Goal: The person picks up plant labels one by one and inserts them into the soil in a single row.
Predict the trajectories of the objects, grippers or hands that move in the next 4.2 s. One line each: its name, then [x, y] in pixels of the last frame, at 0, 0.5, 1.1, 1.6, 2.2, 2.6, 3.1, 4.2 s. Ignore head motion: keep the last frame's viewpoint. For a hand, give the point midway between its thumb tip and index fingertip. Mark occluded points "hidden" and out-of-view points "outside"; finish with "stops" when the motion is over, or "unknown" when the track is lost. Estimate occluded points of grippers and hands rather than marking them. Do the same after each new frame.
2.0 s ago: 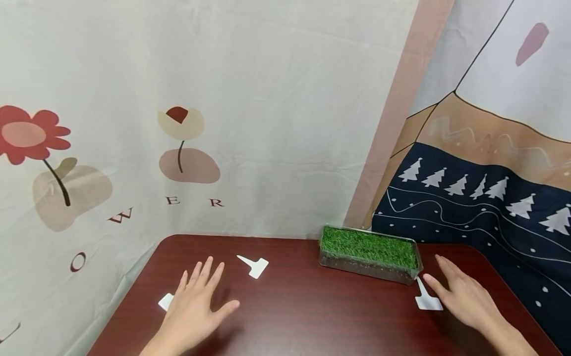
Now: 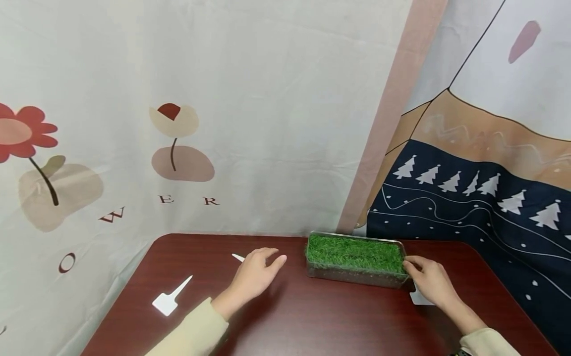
rectangular planter tray with green grass: [356, 259] [348, 266] [342, 270] [338, 274] [335, 283] [332, 288] [328, 296] [327, 302]
left hand: [274, 254] [287, 256] [282, 272] [276, 278] [268, 289] [264, 296] [258, 304] [263, 308]
right hand: [398, 261] [388, 265] [385, 269] [382, 273] [379, 282] [378, 288] [376, 294] [400, 271]

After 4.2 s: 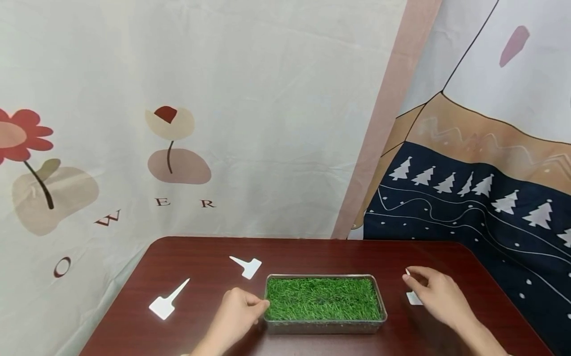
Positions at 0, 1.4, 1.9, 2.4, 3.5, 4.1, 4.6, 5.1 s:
white T-shaped plant label: [415, 295] [414, 287] [415, 286] [418, 277] [420, 263] [417, 254] [413, 253] [407, 253]
right hand: [397, 272] [409, 297] [412, 289] [420, 277] [420, 264] [417, 259] [414, 258] [409, 257]

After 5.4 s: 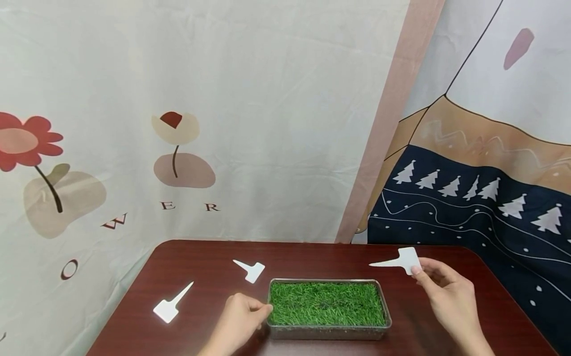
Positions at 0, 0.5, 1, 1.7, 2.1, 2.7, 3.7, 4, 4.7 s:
white T-shaped plant label: [402, 261] [389, 268] [379, 277] [372, 287] [368, 291] [364, 295] stops
right hand: [408, 264] [395, 268] [385, 276] [376, 284] [371, 288] [367, 292] [361, 290] [374, 285] [377, 308]

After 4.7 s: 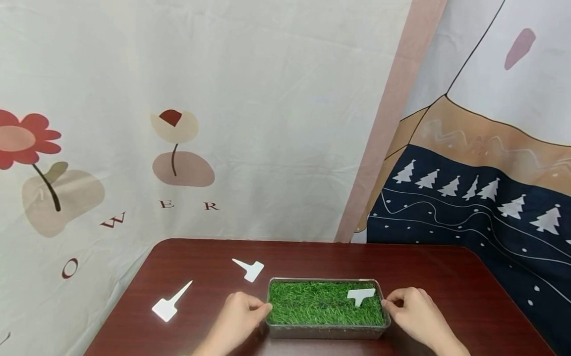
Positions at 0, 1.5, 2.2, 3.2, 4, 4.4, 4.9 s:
white T-shaped plant label: [251, 269] [250, 274] [243, 285] [244, 286] [241, 274] [240, 257] [242, 250]
left hand: [263, 315] [244, 275] [241, 276] [238, 281] [231, 269] [227, 252] [230, 248]

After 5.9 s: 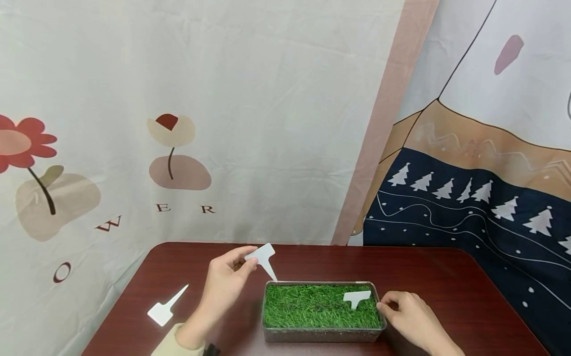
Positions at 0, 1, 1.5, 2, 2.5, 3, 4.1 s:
white T-shaped plant label: [262, 258] [287, 271] [299, 282] [306, 289] [308, 292] [313, 294] [318, 299]
left hand: [249, 255] [273, 270] [285, 279] [292, 286] [295, 289] [300, 291] [306, 296]

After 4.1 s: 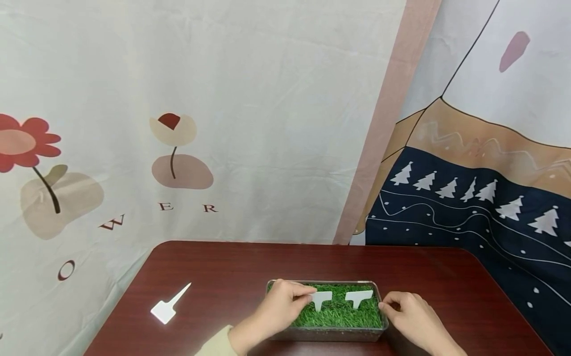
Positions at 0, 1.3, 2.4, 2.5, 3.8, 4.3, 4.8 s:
left hand: [308, 296] [290, 286] [211, 275] [202, 278] [160, 312] [159, 311] unknown

